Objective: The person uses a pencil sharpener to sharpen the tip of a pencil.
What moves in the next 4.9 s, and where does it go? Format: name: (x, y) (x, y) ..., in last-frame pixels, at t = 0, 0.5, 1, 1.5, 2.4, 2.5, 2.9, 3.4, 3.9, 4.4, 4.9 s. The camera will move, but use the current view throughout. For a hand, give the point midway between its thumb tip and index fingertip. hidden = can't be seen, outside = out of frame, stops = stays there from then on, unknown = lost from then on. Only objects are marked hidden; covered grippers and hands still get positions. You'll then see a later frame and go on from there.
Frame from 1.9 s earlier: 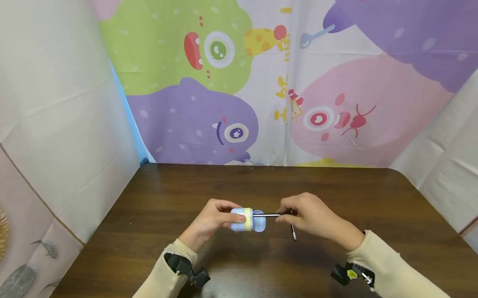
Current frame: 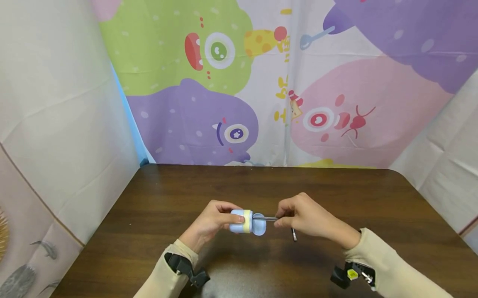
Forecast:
long black pencil: (281, 219) (283, 225) (284, 227) (280, 219) (284, 228) (285, 229) (285, 228) (283, 217) (284, 222) stops

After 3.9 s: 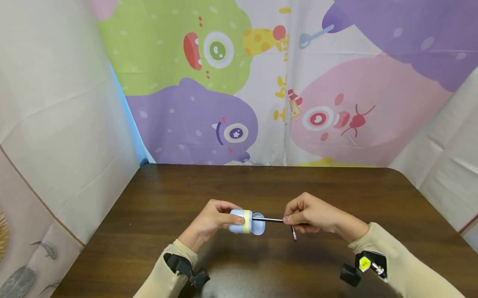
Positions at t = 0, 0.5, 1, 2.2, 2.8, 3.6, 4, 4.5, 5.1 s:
right hand: (282, 221) (280, 223) (275, 221) (279, 223) (279, 218) (282, 221) (276, 219) (274, 216) (280, 220)

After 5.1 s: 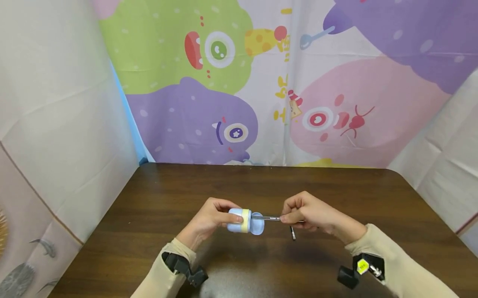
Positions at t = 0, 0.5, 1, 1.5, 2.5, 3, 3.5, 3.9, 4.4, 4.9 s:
long black pencil: (281, 219) (281, 225) (280, 217) (281, 220) (282, 220) (289, 220) (292, 218) (295, 212) (308, 207) (306, 217)
right hand: (280, 219) (281, 223) (274, 217) (275, 221) (279, 222) (288, 221) (289, 219) (292, 214) (300, 206) (297, 215)

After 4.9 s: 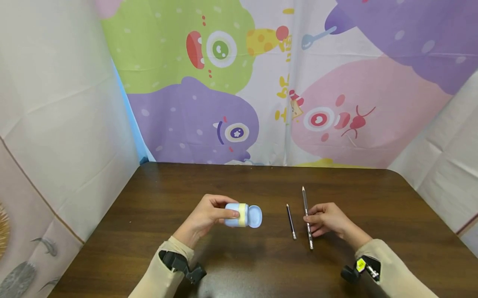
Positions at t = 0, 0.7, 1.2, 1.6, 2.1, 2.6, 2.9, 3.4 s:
light blue pencil sharpener with yellow band: (240, 215) (240, 216) (240, 215) (240, 213) (239, 211) (237, 204) (237, 206) (230, 212)
long black pencil: (307, 217) (303, 223) stops
left hand: (237, 207) (238, 209) (237, 208) (237, 207) (236, 206) (232, 200) (233, 201) (228, 209)

